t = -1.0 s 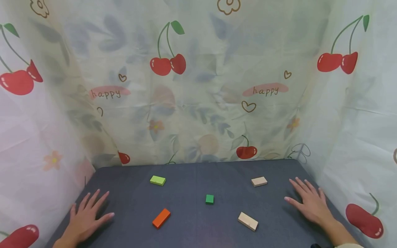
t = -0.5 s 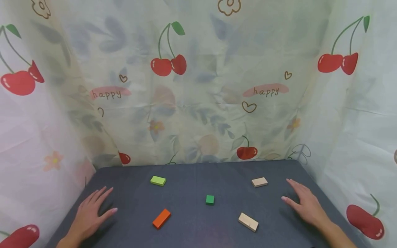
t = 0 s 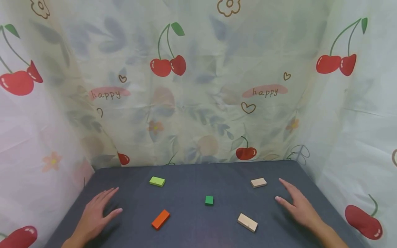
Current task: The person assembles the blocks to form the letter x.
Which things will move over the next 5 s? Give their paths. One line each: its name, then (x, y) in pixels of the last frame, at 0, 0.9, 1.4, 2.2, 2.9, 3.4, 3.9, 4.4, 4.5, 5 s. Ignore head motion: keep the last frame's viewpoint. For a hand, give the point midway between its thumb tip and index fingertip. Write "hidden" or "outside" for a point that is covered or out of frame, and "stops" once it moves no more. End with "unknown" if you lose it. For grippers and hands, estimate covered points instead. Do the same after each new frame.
left hand: (123, 196) (137, 197) (145, 197) (162, 199) (171, 197) (180, 194) (189, 191) (197, 192) (198, 192) (201, 193)
right hand: (274, 185) (263, 189) (257, 193) (249, 202) (244, 207) (243, 210) (239, 212) stops

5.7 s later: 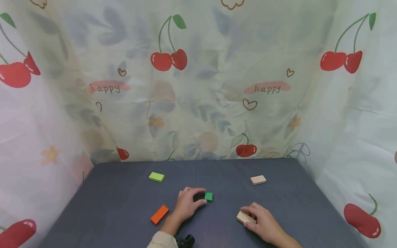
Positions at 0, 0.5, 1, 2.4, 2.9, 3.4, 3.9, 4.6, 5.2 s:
plain wooden rectangular block: (246, 218) (242, 216) (239, 216) (225, 209) (221, 205) (218, 204) stops
right hand: (239, 212) (237, 212) (234, 211) (222, 204) (218, 201) (216, 198) stops

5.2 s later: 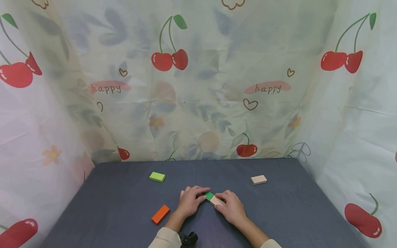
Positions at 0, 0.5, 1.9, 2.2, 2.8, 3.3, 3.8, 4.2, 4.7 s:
left hand: (208, 190) (208, 192) (216, 202) stops
right hand: (214, 197) (216, 195) (230, 194) (231, 194) (236, 187) (242, 182) (245, 180) (249, 179) (251, 180)

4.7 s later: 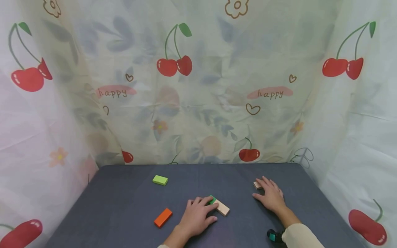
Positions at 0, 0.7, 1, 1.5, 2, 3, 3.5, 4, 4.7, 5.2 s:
pale wooden rectangular block: (259, 185) (260, 186) (259, 187) (257, 189) (252, 189) (240, 192) (234, 195) (227, 196) (223, 196) (221, 196)
right hand: (253, 184) (254, 184) (255, 185) (253, 186) (248, 187) (236, 190) (229, 192) (223, 193) (219, 193) (218, 192)

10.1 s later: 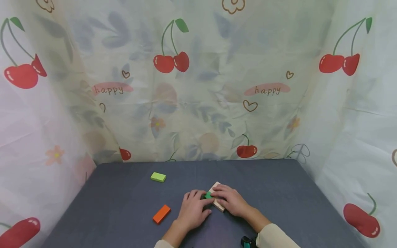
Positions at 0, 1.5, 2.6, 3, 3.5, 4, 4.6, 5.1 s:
left hand: (213, 202) (212, 202) (200, 196) (192, 196) (186, 195) (178, 201) (172, 206) (169, 207)

